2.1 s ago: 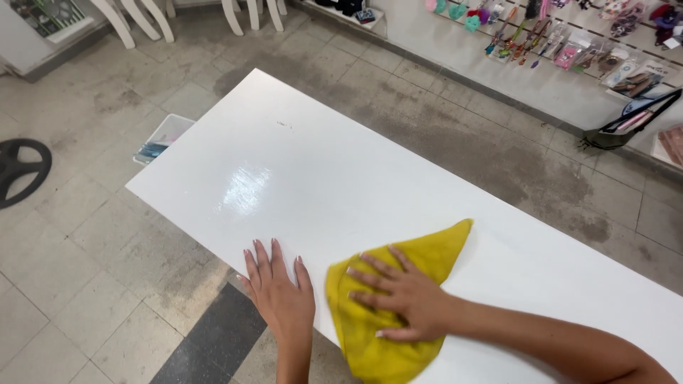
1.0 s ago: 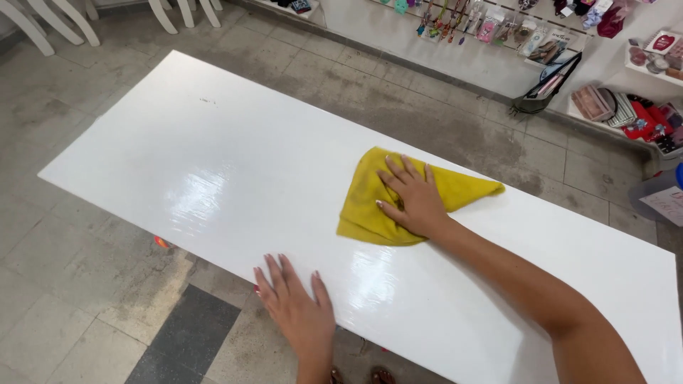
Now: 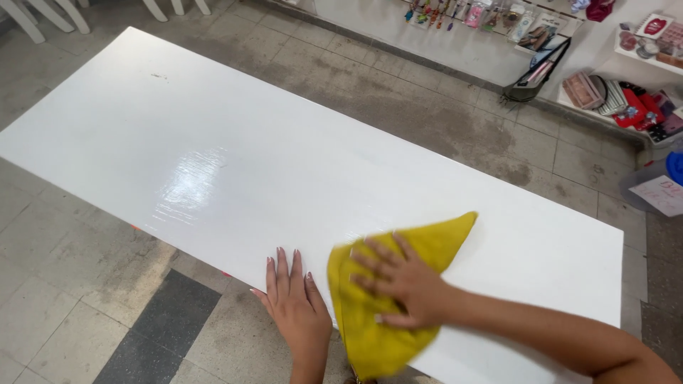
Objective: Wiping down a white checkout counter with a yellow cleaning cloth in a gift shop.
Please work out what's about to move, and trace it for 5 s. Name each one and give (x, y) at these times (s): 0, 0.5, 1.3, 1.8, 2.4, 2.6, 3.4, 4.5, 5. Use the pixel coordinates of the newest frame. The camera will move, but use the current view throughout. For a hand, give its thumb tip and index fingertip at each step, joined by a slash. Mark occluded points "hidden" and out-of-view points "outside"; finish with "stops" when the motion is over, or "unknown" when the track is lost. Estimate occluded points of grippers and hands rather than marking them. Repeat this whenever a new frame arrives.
yellow cleaning cloth: (390, 290) (424, 212) (507, 238) (519, 361) (503, 268) (537, 328) (542, 282) (302, 170) (306, 214)
left hand: (307, 278)/(298, 253) (309, 274)/(298, 252) (418, 332)/(386, 301) (432, 332)/(419, 302) (449, 306)/(427, 276) (468, 304)/(471, 278) (485, 315)/(487, 301) (250, 212)/(245, 191) (245, 210)/(247, 191)
right hand: (375, 317)/(349, 276) (400, 217)/(397, 184) (485, 246)/(477, 210) outside/(466, 367) (480, 287)/(461, 247) (520, 360)/(486, 327) (513, 297)/(496, 258) (276, 181)/(269, 147) (281, 231)/(268, 192)

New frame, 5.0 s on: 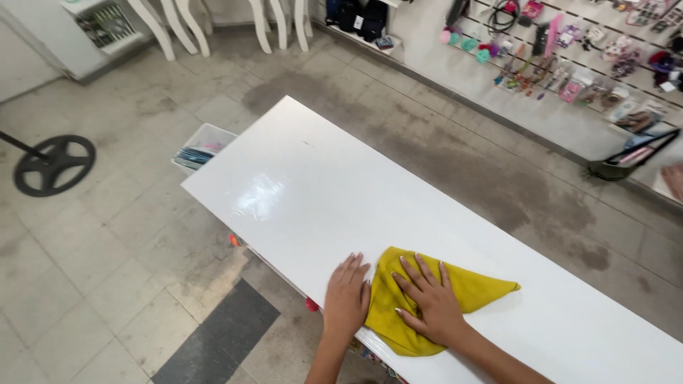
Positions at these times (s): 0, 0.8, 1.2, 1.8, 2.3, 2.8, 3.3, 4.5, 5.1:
yellow cleaning cloth: (423, 301) (309, 190) (270, 161) (256, 160) (304, 173) (401, 233) (519, 344) outside (549, 364)
left hand: (367, 283)/(369, 266) (279, 219)/(273, 195) (238, 194)/(230, 167) (233, 189)/(225, 166) (252, 189)/(240, 170) (352, 241)/(350, 210) (446, 334)/(452, 297) (487, 377)/(495, 339) (448, 347)/(462, 320)
right hand: (396, 310)/(391, 273) (284, 196)/(284, 170) (251, 169)/(249, 145) (235, 172)/(232, 150) (284, 178)/(289, 152) (379, 229)/(393, 201) (495, 326)/(520, 305) outside (525, 335)/(557, 327)

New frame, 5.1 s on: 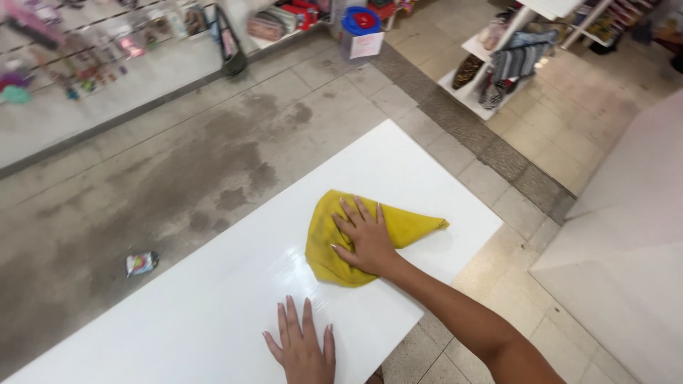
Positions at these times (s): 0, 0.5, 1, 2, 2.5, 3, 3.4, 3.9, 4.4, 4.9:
yellow cleaning cloth: (357, 237) (247, 341) outside outside outside outside outside (287, 333) (390, 267) (426, 193)
left hand: (327, 324)/(306, 301) outside/(216, 381) outside outside outside outside outside (319, 364)/(279, 341) (403, 302)/(380, 271) (405, 290)/(380, 262)
right hand: (332, 246)/(331, 215) outside/(201, 369) outside outside outside outside outside (285, 368)/(251, 353) (377, 296)/(353, 266) (408, 200)/(402, 172)

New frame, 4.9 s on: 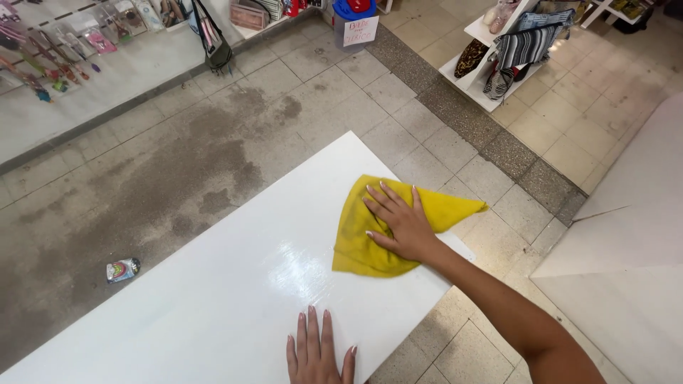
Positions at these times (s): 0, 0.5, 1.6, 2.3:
yellow cleaning cloth: (388, 225) (322, 192) (131, 378) outside
left hand: (354, 344)/(326, 312) (361, 340)/(332, 309) outside outside
right hand: (367, 233)/(363, 199) (298, 201)/(295, 167) outside/(82, 375) outside

